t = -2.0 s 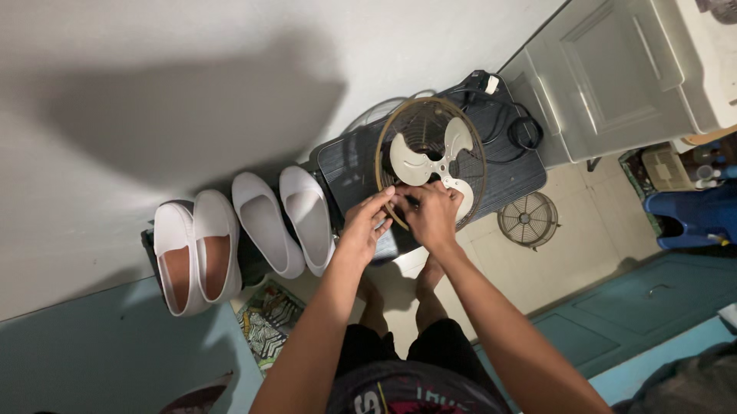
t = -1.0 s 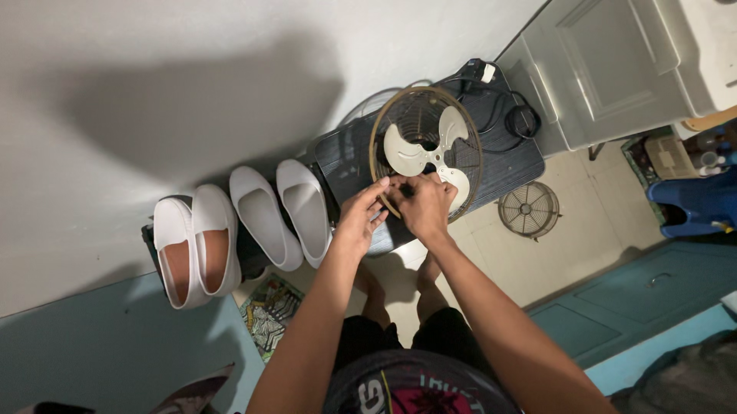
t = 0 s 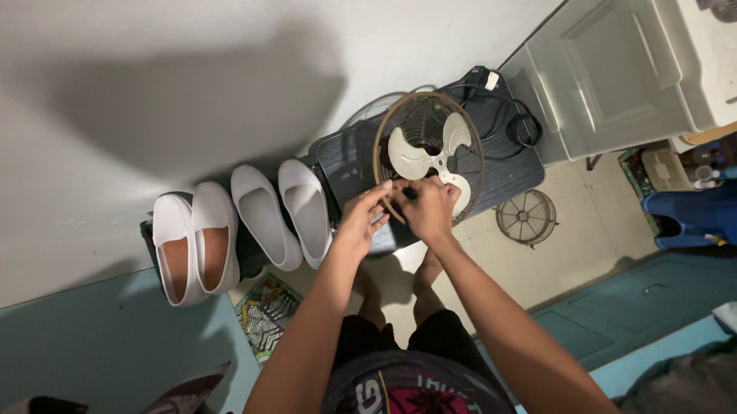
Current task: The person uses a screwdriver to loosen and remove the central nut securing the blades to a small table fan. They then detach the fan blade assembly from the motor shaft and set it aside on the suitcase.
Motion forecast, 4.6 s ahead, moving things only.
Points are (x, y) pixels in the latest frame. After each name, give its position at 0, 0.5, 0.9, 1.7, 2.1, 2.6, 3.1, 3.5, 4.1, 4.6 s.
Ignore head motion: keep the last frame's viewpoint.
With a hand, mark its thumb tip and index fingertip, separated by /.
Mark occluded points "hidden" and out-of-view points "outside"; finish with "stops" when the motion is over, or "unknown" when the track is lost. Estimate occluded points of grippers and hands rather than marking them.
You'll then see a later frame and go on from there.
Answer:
left hand: (386, 187)/(389, 187) (387, 188)/(389, 188) (385, 185)/(391, 187) (389, 186)/(375, 183) (392, 186)/(378, 182) (394, 189)/(380, 182) (398, 188)/(384, 183) (388, 184)/(370, 174) (384, 162)/(364, 162) (376, 175)/(371, 175)
right hand: (393, 193)/(400, 185) (403, 200)/(408, 190) (408, 193)/(408, 187) (397, 207)/(398, 191) (398, 193)/(404, 189) (400, 192)/(403, 187) (410, 207)/(415, 197) (530, 175)/(533, 171) (611, 149)/(605, 146) (518, 183)/(522, 170)

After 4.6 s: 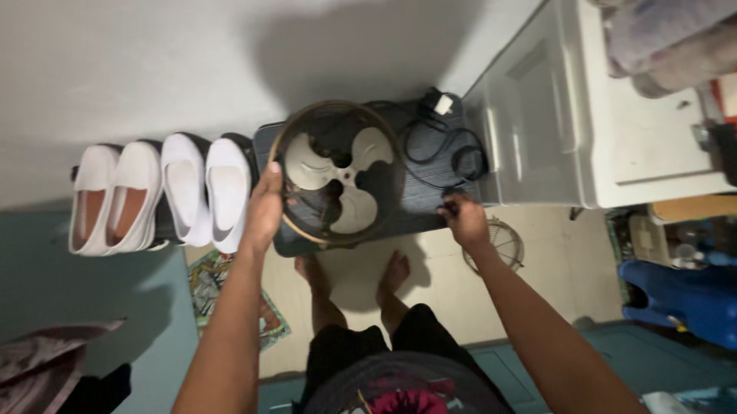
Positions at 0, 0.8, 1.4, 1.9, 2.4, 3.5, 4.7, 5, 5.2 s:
left hand: (274, 167)/(283, 166) (276, 166)/(277, 158) (290, 171)/(285, 171) (293, 176)/(286, 171) stops
right hand: (438, 210)/(446, 199) (445, 202)/(449, 198) (304, 195)/(310, 185) (301, 191)/(306, 183) (310, 193)/(311, 185) (306, 197)/(311, 184) (302, 198)/(302, 179) (298, 195)/(301, 182) (297, 190)/(308, 186)

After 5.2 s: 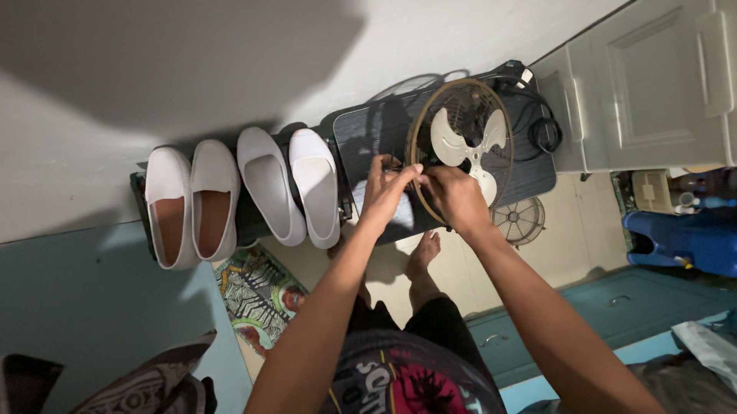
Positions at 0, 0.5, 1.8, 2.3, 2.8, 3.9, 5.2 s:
small table fan with white blades: (461, 149) (460, 151) (465, 151) (463, 154) (439, 163) (443, 147) (465, 152)
black-handled screwdriver: hidden hidden hidden outside outside (594, 153) (465, 180)
left hand: (417, 168)/(397, 161) (415, 168)/(398, 161) (423, 164)/(399, 151) (417, 146)/(401, 137) (394, 153)/(383, 149) (393, 144)/(400, 148) (426, 162)/(416, 183)
right hand: (420, 179)/(427, 174) (422, 185)/(425, 173) (507, 176)/(514, 173) outside outside (583, 162)/(569, 148) (474, 191)/(475, 178)

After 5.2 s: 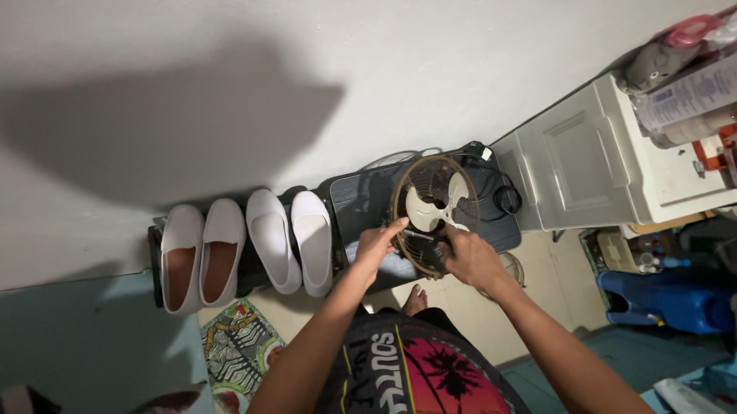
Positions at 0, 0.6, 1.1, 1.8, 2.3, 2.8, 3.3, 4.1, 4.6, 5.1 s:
black-handled screwdriver: (433, 238) (423, 233) (422, 234) (423, 234) (417, 241) (416, 244) (420, 242) (420, 238) (419, 237) (413, 244)
right hand: (443, 246)/(444, 235) (443, 245)/(427, 224) (420, 232)/(433, 240) (421, 233)/(424, 240) (419, 240)/(427, 234) (441, 252)/(421, 235) (419, 245)/(427, 224) (441, 251)/(418, 224) (426, 228)/(426, 231) (440, 257)/(414, 239)

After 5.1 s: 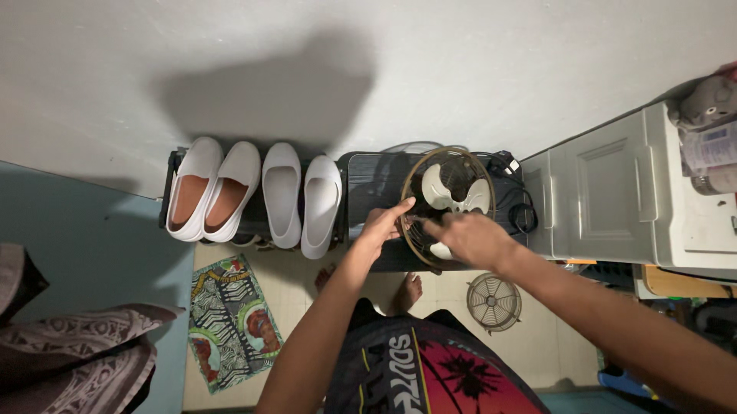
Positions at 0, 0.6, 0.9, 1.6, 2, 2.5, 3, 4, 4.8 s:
right hand: (449, 244)/(428, 221) (429, 233)/(436, 211) (442, 237)/(437, 222) (460, 236)/(431, 215) (432, 224)/(438, 224) (439, 233)/(440, 213) (444, 217)/(441, 219) (440, 217)/(440, 225) (438, 214)/(443, 226)

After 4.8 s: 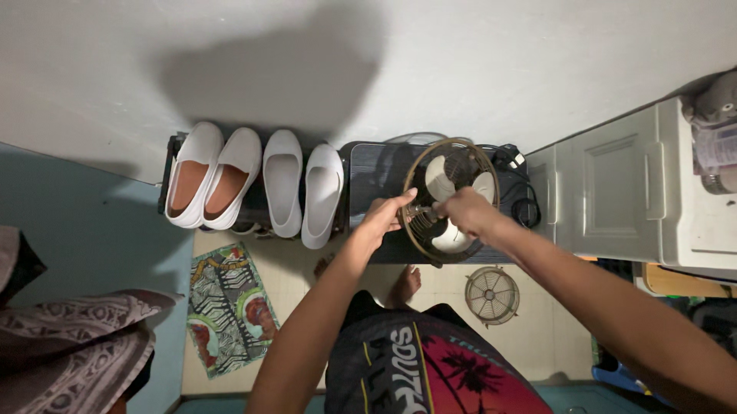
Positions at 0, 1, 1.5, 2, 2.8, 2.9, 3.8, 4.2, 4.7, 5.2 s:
small table fan with white blades: (450, 199) (449, 202) (451, 203) (450, 202) (448, 203) (451, 201) (450, 206) (449, 203) (456, 200) (468, 205)
black-handled screwdriver: (433, 212) (430, 211) (432, 214) (429, 213) (425, 215) (427, 214) (431, 216) (419, 211) (456, 202) (525, 246)
left hand: (413, 193)/(413, 208) (412, 193)/(410, 216) (413, 195)/(408, 219) (412, 192)/(407, 218) (412, 192)/(409, 218) (413, 191)/(408, 219) (409, 191)/(409, 218) (411, 189)/(402, 218) (421, 196)/(419, 205) (436, 212)/(413, 192)
right hand: (437, 208)/(442, 220) (435, 214)/(447, 220) (430, 221)/(440, 207) (434, 217)/(442, 223) (443, 228)/(432, 204) (434, 238)/(439, 208) (434, 210)/(433, 223) (430, 223)/(420, 215) (466, 211)/(454, 197) (527, 257)/(520, 231)

